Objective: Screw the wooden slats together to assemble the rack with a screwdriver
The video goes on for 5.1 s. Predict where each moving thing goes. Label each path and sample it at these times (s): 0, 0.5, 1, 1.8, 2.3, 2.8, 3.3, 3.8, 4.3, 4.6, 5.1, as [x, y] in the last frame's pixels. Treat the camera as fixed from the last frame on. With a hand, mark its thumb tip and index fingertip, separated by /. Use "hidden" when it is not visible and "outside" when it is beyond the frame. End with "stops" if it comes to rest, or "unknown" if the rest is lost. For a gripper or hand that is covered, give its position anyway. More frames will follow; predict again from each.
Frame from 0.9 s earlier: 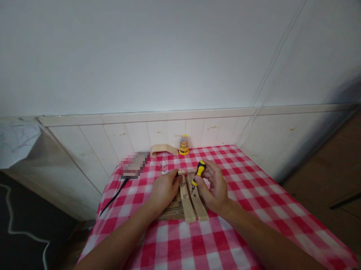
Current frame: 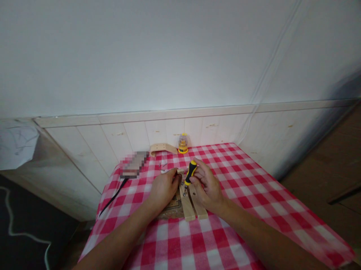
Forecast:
yellow and black screwdriver: [190, 174] [188, 178] [188, 178] [189, 177] [191, 169] [190, 169] [189, 169] [188, 170] [192, 169] [198, 170] [193, 174]
right hand: [192, 177]/[194, 158] [191, 182]/[190, 164] [189, 181]/[188, 165] [187, 181]/[189, 164] [192, 172]/[196, 158] [191, 173]/[193, 158] [191, 172]/[191, 156] [189, 173]/[190, 158] [191, 172]/[196, 157] [197, 169]/[203, 154] [194, 176]/[198, 159]

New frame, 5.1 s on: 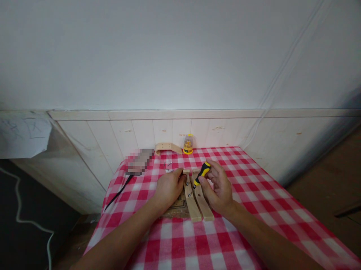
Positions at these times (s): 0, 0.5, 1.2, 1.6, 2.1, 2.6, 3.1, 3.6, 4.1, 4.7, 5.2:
right hand: [202, 177]/[206, 161] [199, 180]/[200, 164] [196, 180]/[199, 165] [196, 179]/[200, 164] [196, 178]/[202, 163] [197, 174]/[205, 160] [196, 175]/[198, 159] [195, 174]/[202, 161] [197, 176]/[203, 161] [198, 179]/[201, 164] [199, 179]/[201, 164]

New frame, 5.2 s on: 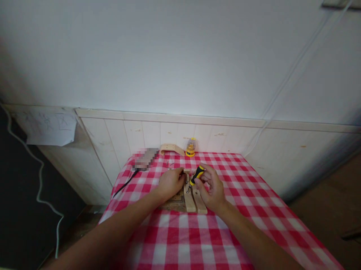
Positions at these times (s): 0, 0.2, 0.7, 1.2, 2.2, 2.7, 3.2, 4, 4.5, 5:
yellow and black screwdriver: [197, 176] [197, 176] [197, 177] [198, 177] [198, 175] [198, 176] [197, 175] [205, 168] [201, 168] [199, 167]
left hand: [184, 174]/[183, 176] [185, 174]/[184, 176] [187, 174]/[183, 179] [187, 178]/[185, 178] [193, 175]/[187, 176] stops
right hand: [197, 178]/[200, 165] [197, 178]/[200, 165] [198, 179]/[201, 166] [199, 180]/[201, 166] [200, 177]/[202, 164] [196, 179]/[200, 166] [196, 177]/[200, 163] [204, 168]/[212, 157] [201, 170]/[206, 158] [200, 170]/[202, 155]

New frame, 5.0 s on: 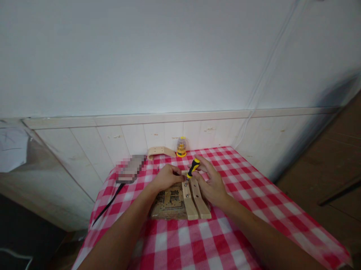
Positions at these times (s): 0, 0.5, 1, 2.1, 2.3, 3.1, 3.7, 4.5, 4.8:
yellow and black screwdriver: [192, 169] [191, 171] [192, 170] [191, 170] [191, 170] [198, 173] [194, 177] stops
right hand: [194, 171]/[194, 155] [194, 171]/[191, 155] [194, 171]/[193, 156] [193, 172]/[192, 157] [193, 172]/[192, 157] [198, 174]/[202, 158] [195, 179]/[195, 161] [191, 181]/[193, 164] [190, 181]/[192, 165]

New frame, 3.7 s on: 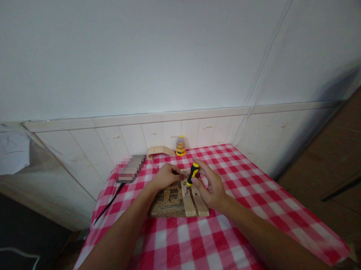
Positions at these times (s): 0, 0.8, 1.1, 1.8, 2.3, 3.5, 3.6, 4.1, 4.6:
yellow and black screwdriver: [192, 175] [191, 178] [190, 177] [199, 164] [202, 162] [190, 177] [191, 176] [191, 177] [196, 169]
right hand: [193, 177]/[193, 159] [189, 179]/[191, 163] [188, 179]/[190, 163] [197, 165]/[204, 151] [202, 162]/[208, 148] [190, 179]/[190, 162] [188, 179]/[190, 163] [186, 179]/[192, 164] [192, 170]/[200, 157]

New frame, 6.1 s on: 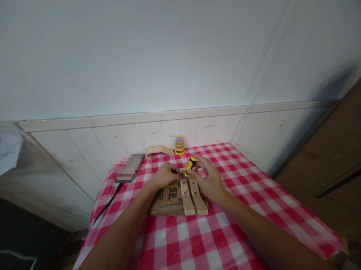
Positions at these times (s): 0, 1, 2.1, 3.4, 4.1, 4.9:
yellow and black screwdriver: [190, 168] [192, 172] [192, 176] [191, 177] [190, 176] [194, 167]
right hand: [189, 169]/[191, 154] [191, 174]/[194, 158] [194, 178]/[193, 160] [193, 177]/[191, 163] [189, 177]/[189, 163] [193, 168]/[198, 154]

